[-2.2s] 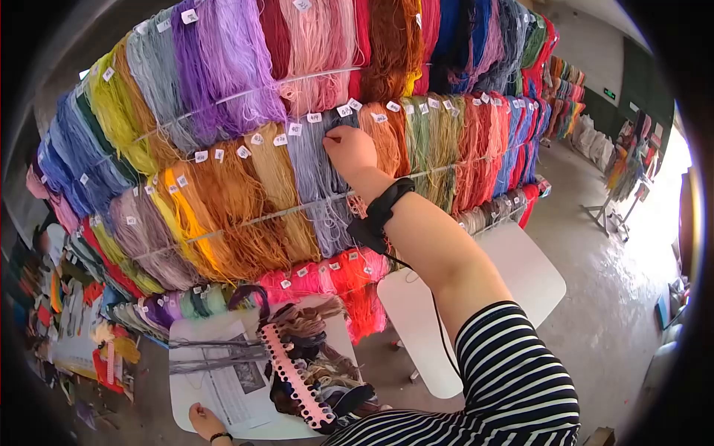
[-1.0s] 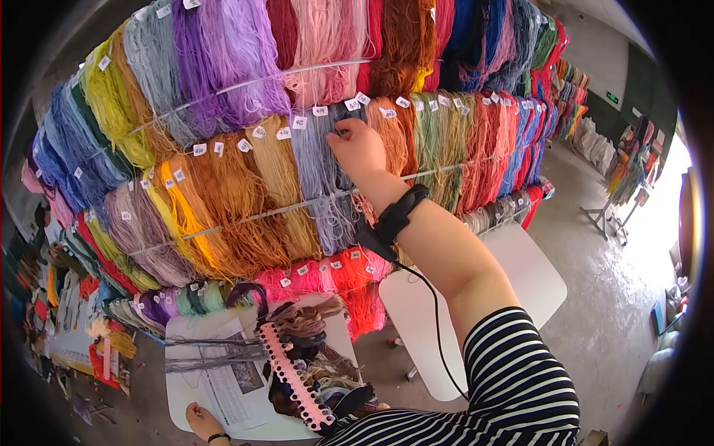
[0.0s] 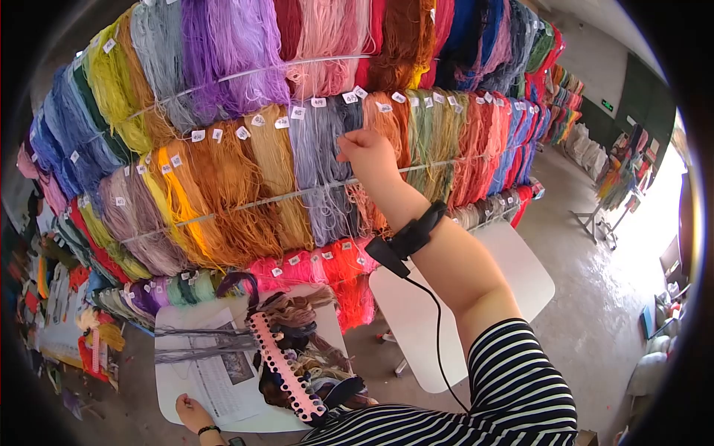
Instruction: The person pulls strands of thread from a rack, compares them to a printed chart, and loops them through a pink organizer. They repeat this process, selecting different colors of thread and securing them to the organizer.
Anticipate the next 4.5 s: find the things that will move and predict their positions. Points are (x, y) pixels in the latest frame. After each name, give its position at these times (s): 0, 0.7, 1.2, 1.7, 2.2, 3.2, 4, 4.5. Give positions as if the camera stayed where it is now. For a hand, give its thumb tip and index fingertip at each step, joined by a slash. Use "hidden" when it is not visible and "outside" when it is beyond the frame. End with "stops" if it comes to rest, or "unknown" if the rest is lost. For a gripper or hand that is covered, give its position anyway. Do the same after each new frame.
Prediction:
dark gray thread strand: (343, 139) (341, 122) (393, 136) (532, 349) (246, 429) (242, 393) (238, 347) (235, 345)
left hand: (189, 401)/(184, 397) (190, 402)/(185, 397) (190, 401)/(186, 395) (177, 386)/(176, 383) (283, 410)/(294, 387) (279, 388)/(287, 386) (259, 349)/(254, 340) (259, 350)/(253, 338)
right hand: (339, 141)/(342, 139) (346, 120)/(352, 114) (423, 152)/(416, 149) (576, 333)/(575, 331) (278, 403)/(280, 401) (274, 375)/(275, 380) (268, 341)/(272, 347) (263, 343)/(272, 347)

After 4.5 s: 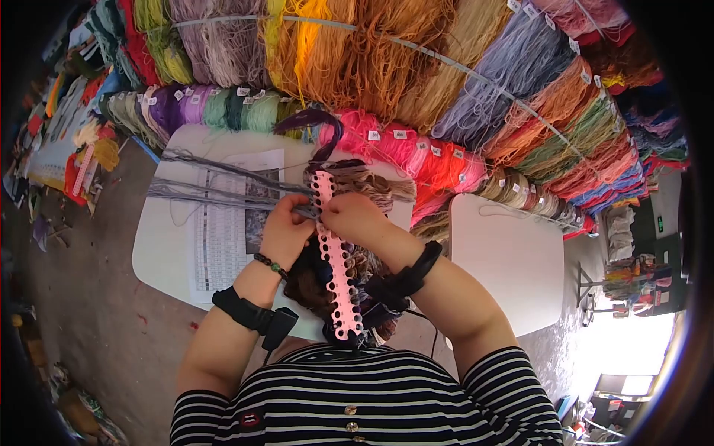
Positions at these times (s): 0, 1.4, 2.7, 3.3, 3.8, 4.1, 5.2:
pink thread organizer: (335, 254) (332, 258) (335, 259) (352, 260) (365, 251) (368, 250) (348, 250)
dark gray thread strand: (311, 213) (315, 213) (224, 232) (224, 232) hidden hidden hidden
cream thread strand: hidden hidden (306, 240) (297, 238) (307, 231) (188, 161) (243, 194)
left hand: (311, 223)/(307, 203) (309, 225)/(308, 194) (312, 251)/(316, 245) (290, 260)/(291, 248) (293, 249)/(296, 254) (166, 161)/(168, 175) (204, 282)/(205, 273)
right hand: (325, 218)/(331, 226) (333, 215)/(332, 210) (349, 257)/(355, 253) (372, 261)/(377, 254) (387, 253)/(388, 243) (379, 246)/(380, 242) (344, 264)/(347, 253)

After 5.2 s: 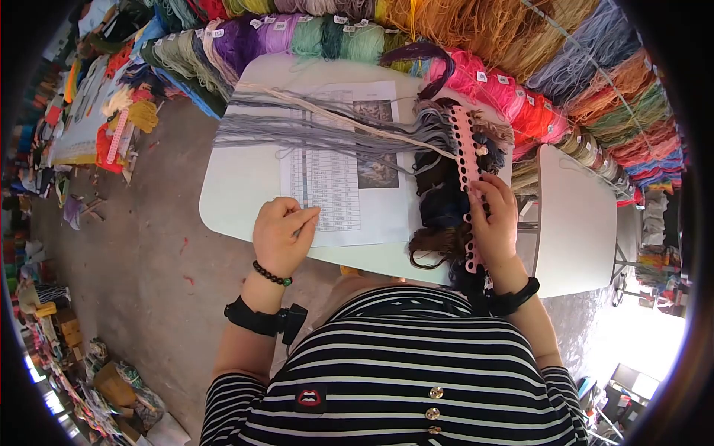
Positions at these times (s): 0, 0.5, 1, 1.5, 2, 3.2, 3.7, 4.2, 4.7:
orange thread strand: hidden hidden hidden (638, 72) (645, 84) (642, 82) (644, 97) (617, 144) (457, 287)
left hand: (312, 220)/(314, 210) (314, 220)/(318, 209) (331, 217)/(327, 206) (386, 252)/(379, 240) (386, 244)/(376, 236) (643, 79)/(637, 74) (643, 109)/(637, 109) (261, 235)/(269, 245) (444, 295)/(444, 281)
right hand: (476, 196)/(478, 185) (521, 194)/(520, 183) (641, 119)/(639, 112) (642, 77)/(639, 74) (647, 88)/(645, 86) (642, 100)/(642, 94) (641, 108)/(639, 102) (626, 121)/(624, 114) (490, 286)/(474, 272)

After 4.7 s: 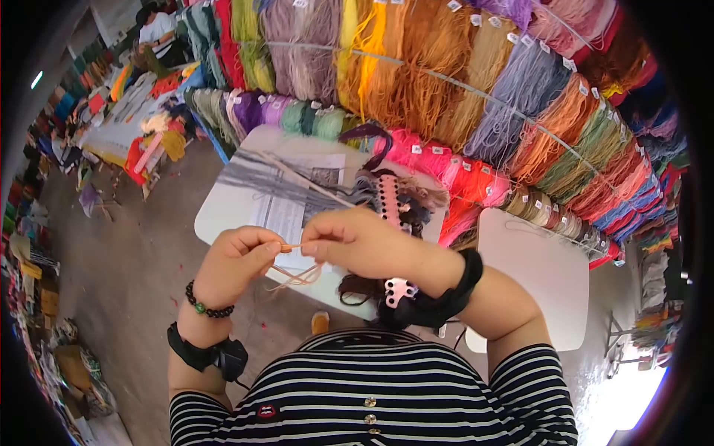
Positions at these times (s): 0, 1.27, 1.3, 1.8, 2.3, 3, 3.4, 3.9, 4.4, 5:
pink thread organizer: (392, 217) (392, 217) (392, 217) (394, 239) (400, 238) (397, 238) stops
orange thread strand: (290, 250) (511, 239) (517, 243) (467, 251) (386, 227) (376, 223) (380, 234) (298, 199) stops
left hand: (277, 247)/(287, 249) (325, 269)/(333, 264) (330, 265)/(338, 258) (371, 214)/(373, 212) (386, 215)/(379, 205) (377, 207)/(376, 196) (387, 221)/(389, 203) (230, 166)/(240, 159) (247, 236)/(240, 220) (247, 242)/(242, 221)

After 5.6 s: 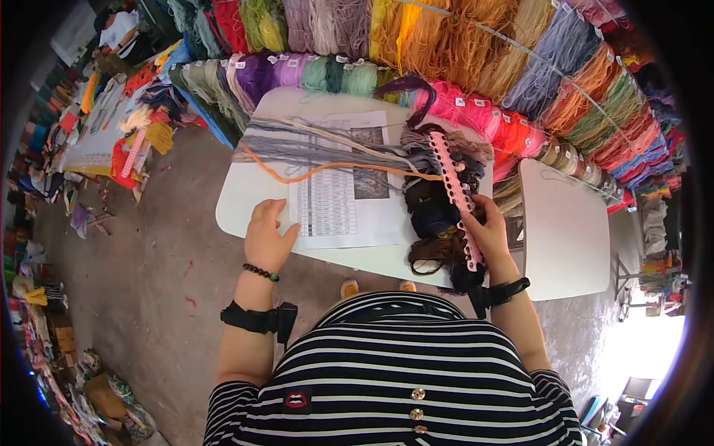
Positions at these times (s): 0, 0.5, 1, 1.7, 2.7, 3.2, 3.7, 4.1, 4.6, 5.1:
pink thread organizer: (459, 198) (458, 200) (458, 199) (459, 199) (472, 193) (472, 193) (472, 193) (472, 193) hidden hidden

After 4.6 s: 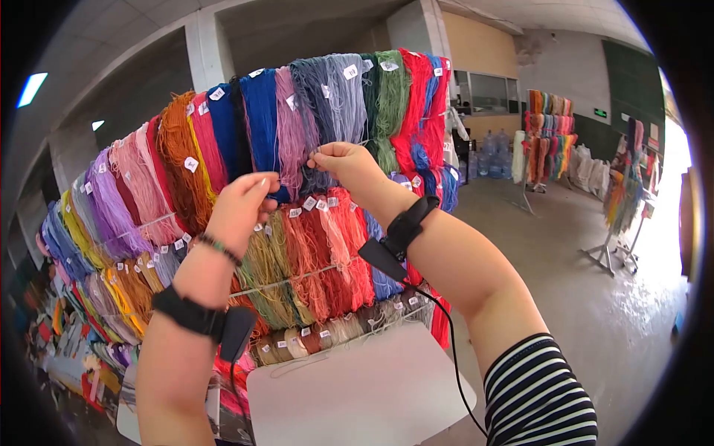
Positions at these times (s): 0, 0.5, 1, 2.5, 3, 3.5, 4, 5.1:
slate blue thread strand: (309, 163) (322, 155) (319, 157) (299, 163) (302, 162) (302, 157) (302, 159) (242, 234)
left hand: (267, 184)/(275, 179) (319, 143)/(322, 146) (299, 139)/(302, 142) (202, 368)/(207, 371) (278, 164)/(281, 165) (300, 142)/(298, 143) (294, 145)/(295, 145) (223, 303)/(226, 308)

